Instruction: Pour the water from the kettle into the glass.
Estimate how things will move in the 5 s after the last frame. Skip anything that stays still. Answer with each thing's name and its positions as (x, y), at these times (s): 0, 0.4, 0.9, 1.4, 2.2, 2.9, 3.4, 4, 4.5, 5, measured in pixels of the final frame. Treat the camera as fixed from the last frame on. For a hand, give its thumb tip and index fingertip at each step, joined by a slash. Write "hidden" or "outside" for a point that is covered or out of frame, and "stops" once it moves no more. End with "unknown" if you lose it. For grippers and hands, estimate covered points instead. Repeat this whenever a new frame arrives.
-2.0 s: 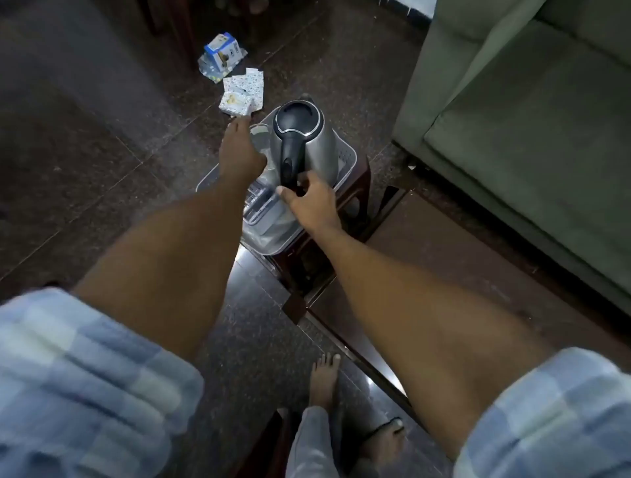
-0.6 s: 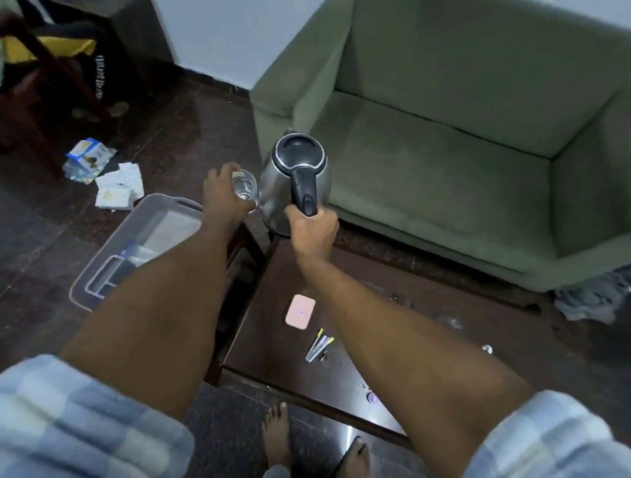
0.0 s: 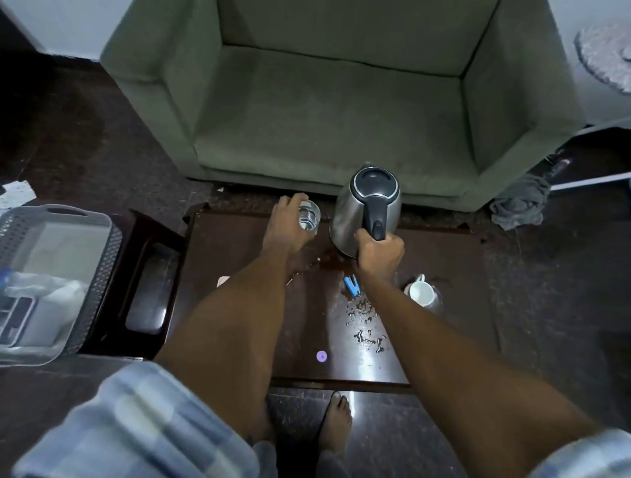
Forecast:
steel electric kettle: (367, 210) (370, 225) (378, 229) (377, 232) (372, 248) (376, 249) (382, 242) (394, 235) (391, 234) (388, 238)
clear drinking glass: (308, 216) (323, 234) (324, 246) (322, 267) stops
left hand: (316, 234)/(307, 201) (330, 250)/(324, 218) (331, 260)/(324, 229) (328, 279)/(323, 247) (323, 280)/(311, 247) stops
right hand: (358, 235)/(372, 248) (370, 248)/(381, 259) (377, 259)/(386, 270) (378, 283)/(382, 288) (375, 280)/(395, 291) (350, 275)/(374, 266) (350, 271)/(372, 262) (358, 272)/(379, 257) stops

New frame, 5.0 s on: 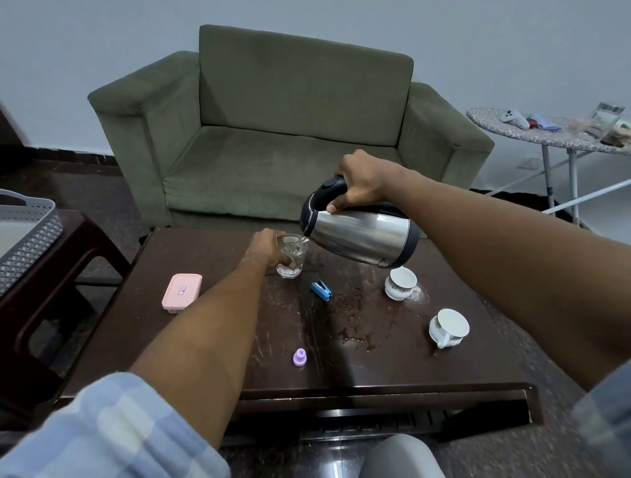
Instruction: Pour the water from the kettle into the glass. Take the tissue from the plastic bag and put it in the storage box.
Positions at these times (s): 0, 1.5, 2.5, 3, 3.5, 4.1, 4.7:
steel electric kettle: (360, 231) (352, 242) (365, 246) stops
clear drinking glass: (291, 256) (292, 254) (303, 249) stops
grey compartment storage box: hidden hidden outside outside outside outside (38, 192)
clear zip bag with blue seal: hidden hidden outside outside outside outside (126, 142)
folded white tissue: hidden hidden outside outside hidden hidden (139, 147)
left hand: (295, 268)/(283, 235) (301, 264)/(285, 237) (232, 210)/(201, 182) outside outside outside (58, 185)/(31, 171)
right hand: (328, 210)/(348, 195) (359, 230)/(369, 244) (317, 168)/(343, 151) outside outside outside (189, 158)/(186, 154)

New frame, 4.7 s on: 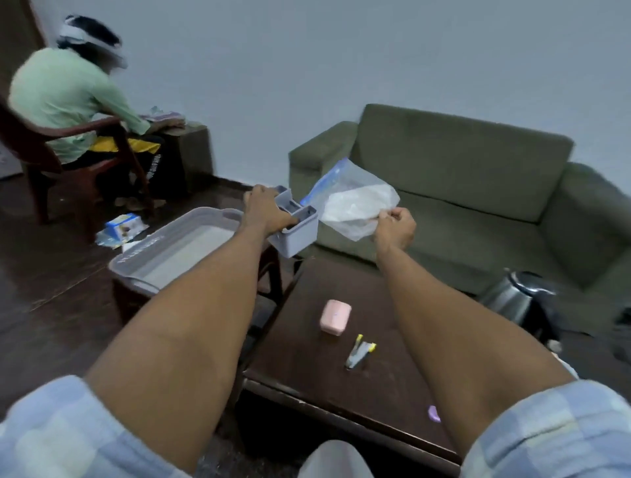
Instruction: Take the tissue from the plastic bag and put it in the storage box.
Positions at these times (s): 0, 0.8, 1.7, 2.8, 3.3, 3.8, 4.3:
grey compartment storage box: (294, 225) (421, 334) (488, 366) stops
clear zip bag with blue seal: (350, 200) (498, 265) (508, 246) (536, 262) (543, 261) (529, 264) (535, 254)
folded white tissue: (355, 204) (505, 273) (509, 250) (521, 271) (531, 275) (519, 273) (530, 268)
left hand: (300, 221)/(279, 209) (410, 335)/(412, 302) (456, 211)/(455, 204) (578, 210)/(590, 202) (501, 202)/(501, 202) (514, 202)/(514, 206) (481, 274)/(487, 241)
right hand: (382, 216)/(384, 213) (521, 296)/(529, 296) (519, 282)/(528, 281) (594, 212)/(617, 193) (610, 222)/(618, 217) (561, 231)/(526, 231) (521, 236)/(525, 207)

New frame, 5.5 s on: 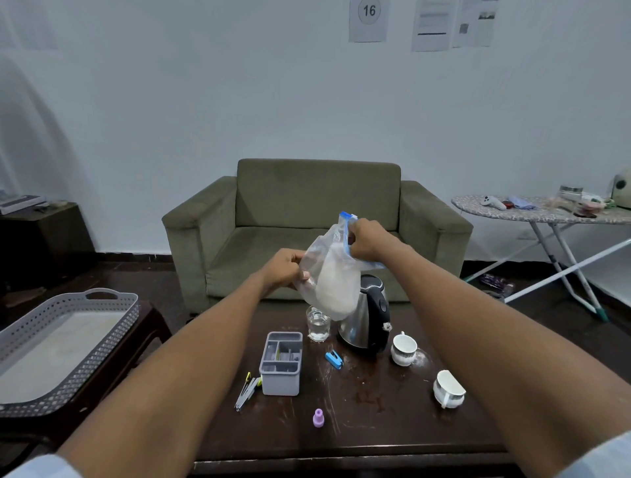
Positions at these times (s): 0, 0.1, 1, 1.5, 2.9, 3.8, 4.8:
clear zip bag with blue seal: (331, 269) (329, 270) (262, 369) (253, 421) (248, 298) (314, 249) (308, 264)
folded white tissue: (337, 281) (335, 277) (290, 295) (285, 343) (276, 383) stops
left hand: (301, 278)/(319, 271) (288, 283)/(308, 276) (279, 319)/(275, 313) (268, 372)/(257, 365) (262, 241)/(261, 234) (317, 204)/(310, 192) (284, 201)/(286, 203)
right hand: (356, 242)/(358, 246) (360, 246)/(361, 250) (291, 294)/(302, 277) (297, 365)/(293, 358) (297, 273)/(300, 296) (336, 209)/(338, 212) (347, 216)/(351, 219)

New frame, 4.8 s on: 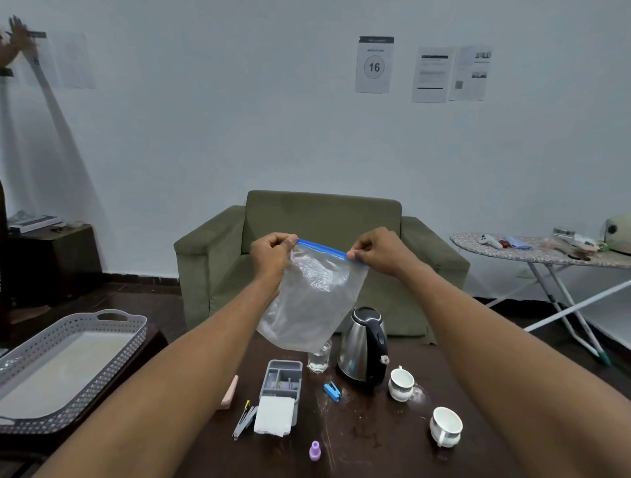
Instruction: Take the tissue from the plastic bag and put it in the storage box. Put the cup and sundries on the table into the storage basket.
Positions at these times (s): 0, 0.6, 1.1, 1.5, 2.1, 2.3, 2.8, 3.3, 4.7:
clear zip bag with blue seal: (313, 296) (327, 260) (327, 258) (332, 259) (326, 294) (331, 301) (324, 275) (165, 314) (28, 401)
left hand: (293, 239)/(295, 240) (285, 211)/(288, 214) (286, 201)/(291, 205) (302, 206)/(297, 216) (283, 285)/(290, 273) (290, 289)/(285, 262) (297, 262)/(297, 260) (138, 299)/(139, 293) (233, 376)/(240, 360)
right hand: (349, 254)/(353, 256) (313, 321)/(319, 319) (357, 288)/(359, 290) (355, 262)/(366, 251) (346, 292)/(347, 279) (346, 289)/(346, 285) (360, 261)/(365, 269) (196, 322)/(210, 319) (294, 372)/(305, 366)

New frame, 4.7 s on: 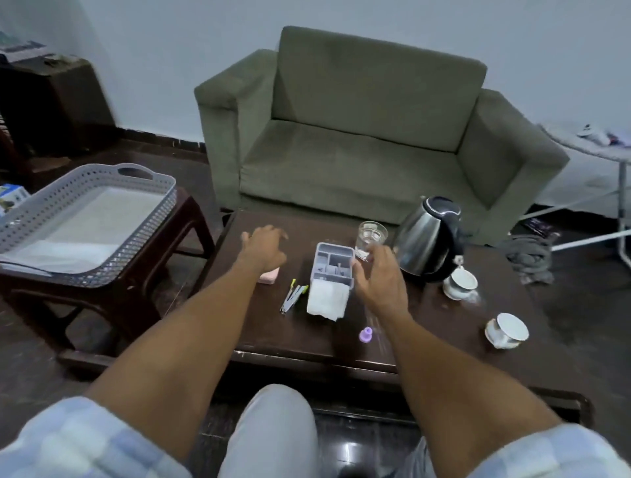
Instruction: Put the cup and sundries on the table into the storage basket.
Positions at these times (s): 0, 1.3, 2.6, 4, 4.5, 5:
grey compartment storage box: (332, 271) (326, 228) (333, 229) stops
white teacup: (459, 284) (459, 284) (461, 278) (104, 184) (98, 208) (98, 208)
white teacup: (506, 331) (506, 331) (514, 329) (118, 195) (133, 217) (133, 217)
left hand: (280, 255)/(287, 238) (366, 229)/(364, 218) (469, 294)/(472, 269) (102, 189)/(93, 184) (131, 177)/(117, 151) (312, 306)/(302, 286)
right hand: (356, 260)/(367, 256) (443, 238)/(469, 233) (496, 330)/(526, 330) (110, 207)/(130, 195) (187, 180)/(206, 158) (354, 309)/(372, 306)

